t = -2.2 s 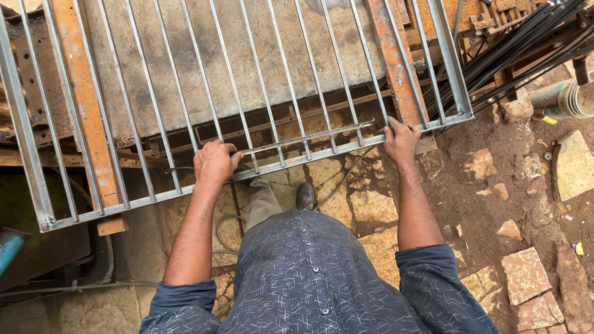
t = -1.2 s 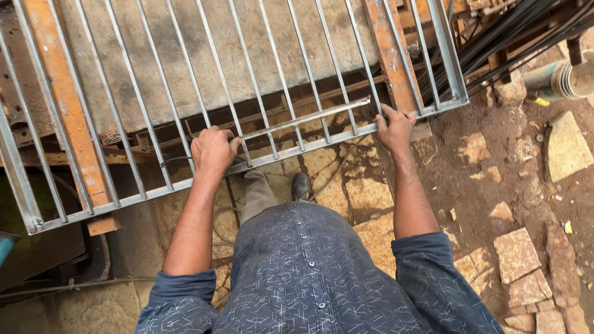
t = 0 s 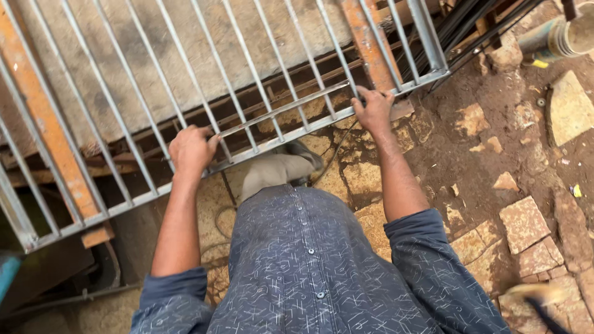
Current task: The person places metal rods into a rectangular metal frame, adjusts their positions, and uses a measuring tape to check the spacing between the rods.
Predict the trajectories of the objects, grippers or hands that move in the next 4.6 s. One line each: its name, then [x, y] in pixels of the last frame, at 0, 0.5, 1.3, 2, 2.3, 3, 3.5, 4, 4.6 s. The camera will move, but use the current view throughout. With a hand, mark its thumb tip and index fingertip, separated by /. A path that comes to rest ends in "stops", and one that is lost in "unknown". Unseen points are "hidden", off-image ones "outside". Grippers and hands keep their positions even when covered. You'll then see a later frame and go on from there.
small measuring tape: [206, 141] [179, 139] [204, 139] stops
thin silver metal rod: [381, 45] [380, 13] outside [355, 14] [356, 14] outside stops
thin silver metal rod: [405, 42] [405, 42] [405, 42] [405, 42] [405, 42] [391, 11] [382, 11] [374, 4] [374, 3]
left hand: [220, 137]/[211, 134] [196, 135]/[184, 133] [219, 136]/[210, 133] [228, 140]/[217, 134] stops
right hand: [354, 100]/[357, 88] [387, 89]/[396, 68] [368, 101]/[372, 84] [366, 104]/[369, 86] [365, 103]/[368, 85] [399, 88]/[407, 68] [390, 97]/[397, 80] stops

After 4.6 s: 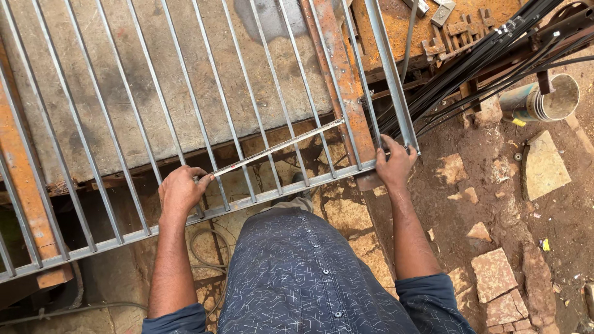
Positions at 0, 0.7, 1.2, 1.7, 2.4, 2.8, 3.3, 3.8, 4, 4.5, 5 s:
small measuring tape: [196, 180] [195, 186] [197, 185] [192, 183] [195, 182] [194, 179] [196, 180] [209, 201] [222, 206] [284, 209] [279, 251]
thin silver metal rod: [364, 79] [362, 75] [366, 78] [368, 94] stops
left hand: [213, 179]/[204, 177] [212, 184]/[202, 182] [215, 186]/[205, 183] [209, 182]/[201, 180] [212, 180]/[204, 176] [215, 177]/[204, 173] [221, 176]/[194, 160] [230, 191]/[207, 186] [242, 195]/[219, 193] [303, 201]/[282, 198] [293, 240]/[277, 245]
right hand: [379, 151]/[383, 136] [381, 148]/[389, 131] [382, 144]/[388, 130] [428, 137]/[429, 125] [382, 148]/[388, 138] [396, 148]/[402, 133] [422, 155]/[428, 140] [378, 149]/[392, 117] [377, 144]/[389, 109] [366, 144]/[375, 110] [359, 135]/[371, 101]

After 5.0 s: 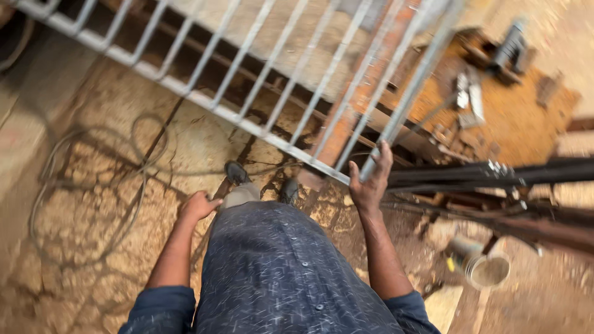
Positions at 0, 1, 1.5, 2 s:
small measuring tape: [204, 199] outside outside hidden
left hand: [223, 201]/[208, 194] outside outside unknown
right hand: [351, 162]/[385, 143] [161, 185]/[158, 175] [206, 159]/[212, 155] [106, 91]/[111, 85]

